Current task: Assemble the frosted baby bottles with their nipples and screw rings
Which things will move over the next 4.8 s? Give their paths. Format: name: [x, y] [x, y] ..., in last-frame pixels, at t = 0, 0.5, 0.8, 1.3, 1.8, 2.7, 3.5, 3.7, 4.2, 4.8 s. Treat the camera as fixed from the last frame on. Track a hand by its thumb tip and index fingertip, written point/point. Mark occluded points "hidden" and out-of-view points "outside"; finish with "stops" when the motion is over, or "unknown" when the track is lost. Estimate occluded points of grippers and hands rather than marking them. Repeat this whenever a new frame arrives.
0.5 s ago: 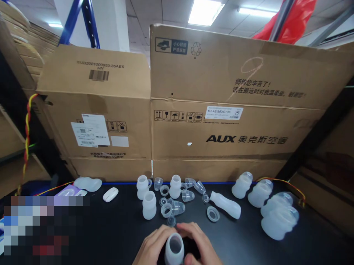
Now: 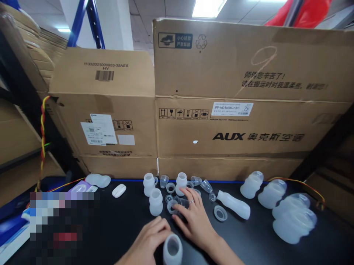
frosted baby bottle: [173, 251] [138, 218] [138, 219] [138, 219] [138, 219] [138, 219] [138, 219] [138, 219] [182, 255] [179, 264]
translucent screw ring: [172, 207] [176, 227] [178, 229] [188, 227] [193, 218] [176, 238] [180, 242] [182, 234] [180, 244] [179, 261]
clear silicone nipple: [177, 218] [177, 218] [177, 218] outside [162, 260] [173, 239] [179, 241] [182, 231] [180, 240] [180, 257]
left hand: outside/[171, 251] [138, 224]/[140, 198] [138, 234]/[132, 226] outside [186, 245]/[183, 235] [177, 235]/[179, 236] [171, 236]/[178, 236] [145, 215]/[131, 208] outside/[191, 255] outside
right hand: [179, 216]/[174, 209] [182, 240]/[178, 237] [180, 234]/[180, 243] [192, 218]/[188, 216] [193, 227]/[188, 205] [183, 248]/[182, 205] [182, 253]/[177, 219] [186, 245]/[181, 213] [185, 258]/[183, 212] outside/[173, 241]

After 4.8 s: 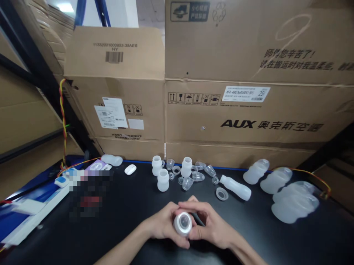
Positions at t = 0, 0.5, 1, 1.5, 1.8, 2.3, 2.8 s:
frosted baby bottle: [183, 226] [178, 206] [181, 204] [176, 202] stops
translucent screw ring: [183, 222] [180, 202] [183, 199] [177, 197] stops
clear silicone nipple: [184, 220] [180, 200] [184, 197] [177, 195] [178, 196] [176, 195] [177, 198]
left hand: [190, 255]/[193, 233] [191, 220]/[189, 206] [190, 208]/[187, 198] [185, 208]/[183, 198] [186, 209]/[184, 200] stops
right hand: [191, 239]/[178, 208] [197, 214]/[198, 216] [181, 203]/[193, 192] [219, 182]/[223, 174] [220, 182]/[224, 170] [224, 179]/[224, 170] [188, 190]/[185, 178]

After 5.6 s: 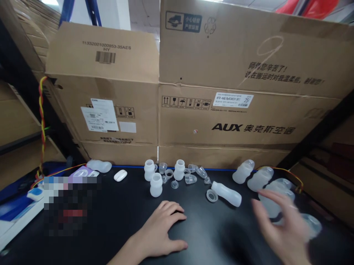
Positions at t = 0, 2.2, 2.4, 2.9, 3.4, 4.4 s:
translucent screw ring: [212, 196] [176, 205] [175, 200] [173, 202] [178, 207] [190, 210]
clear silicone nipple: [207, 181] [207, 181] [199, 174] [189, 206] [194, 206] [206, 206]
left hand: [186, 254]/[187, 221] [174, 204]/[177, 201] [173, 204]/[175, 200] [169, 204]/[173, 195] [176, 200]/[181, 200] [186, 205]/[190, 209]
right hand: [252, 204]/[257, 194] [200, 185]/[198, 176] [197, 187]/[194, 185] [184, 204]/[188, 218] [183, 219]/[181, 197] [191, 219]/[190, 210]

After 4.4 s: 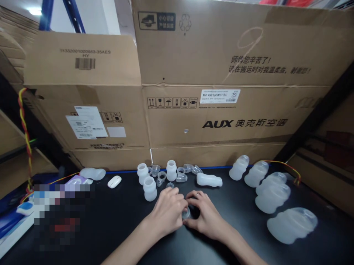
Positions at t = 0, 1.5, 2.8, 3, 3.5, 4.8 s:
frosted baby bottle: [210, 180] [203, 197] [174, 207] [170, 208] [173, 213] [174, 210]
translucent screw ring: [185, 213] [169, 205] [175, 209] [176, 210] [170, 207] hidden
clear silicone nipple: [186, 213] [168, 204] [175, 207] [176, 207] [168, 205] hidden
left hand: [181, 209]/[184, 213] [164, 201]/[165, 203] unknown
right hand: [186, 223]/[185, 213] [203, 189]/[204, 182] unknown

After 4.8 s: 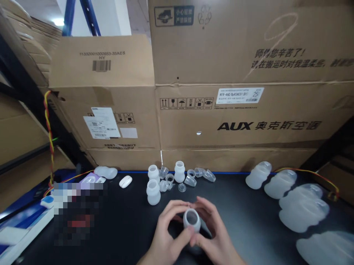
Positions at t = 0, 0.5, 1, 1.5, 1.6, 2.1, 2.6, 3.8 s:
frosted baby bottle: [193, 224] [190, 246] [183, 219] [185, 215] [184, 216] [185, 217] [186, 215] [175, 210]
translucent screw ring: hidden [165, 202] [189, 177] [187, 207] [187, 209] [185, 209] [187, 207] [181, 201]
clear silicone nipple: hidden [165, 202] [193, 176] [191, 203] [189, 206] [186, 205] [187, 204] [184, 194]
left hand: [191, 227]/[192, 214] [193, 254]/[193, 230] [186, 224]/[187, 212] [188, 220]/[188, 207] [188, 219]/[189, 206] [187, 219]/[191, 208] [188, 219]/[190, 209] [182, 211]/[180, 206]
right hand: [195, 239]/[199, 201] [171, 207]/[171, 201] [195, 179]/[197, 182] [195, 208]/[192, 202] [191, 210]/[187, 205] [188, 209]/[187, 204] [184, 216]/[186, 202] [198, 180]/[197, 174]

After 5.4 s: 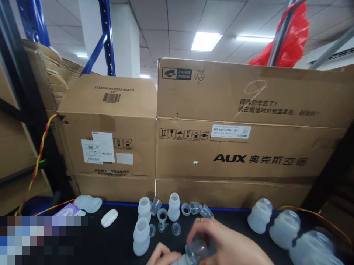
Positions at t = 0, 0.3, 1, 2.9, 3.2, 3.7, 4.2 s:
frosted baby bottle: hidden hidden outside outside outside [207, 246] [248, 223]
translucent screw ring: hidden hidden hidden [210, 251] [205, 253] [215, 232] [252, 216]
clear silicone nipple: hidden hidden hidden [215, 243] [211, 242] [217, 222] hidden
clear bottle cap: [200, 247] [186, 259] [177, 259] [215, 246] [211, 245] [218, 226] [254, 211]
right hand: outside/[191, 245] outside/[173, 253] [173, 238]/[177, 257] [207, 247]/[207, 247] [206, 255]/[204, 249] [210, 224]/[215, 222] [246, 207]/[257, 207]

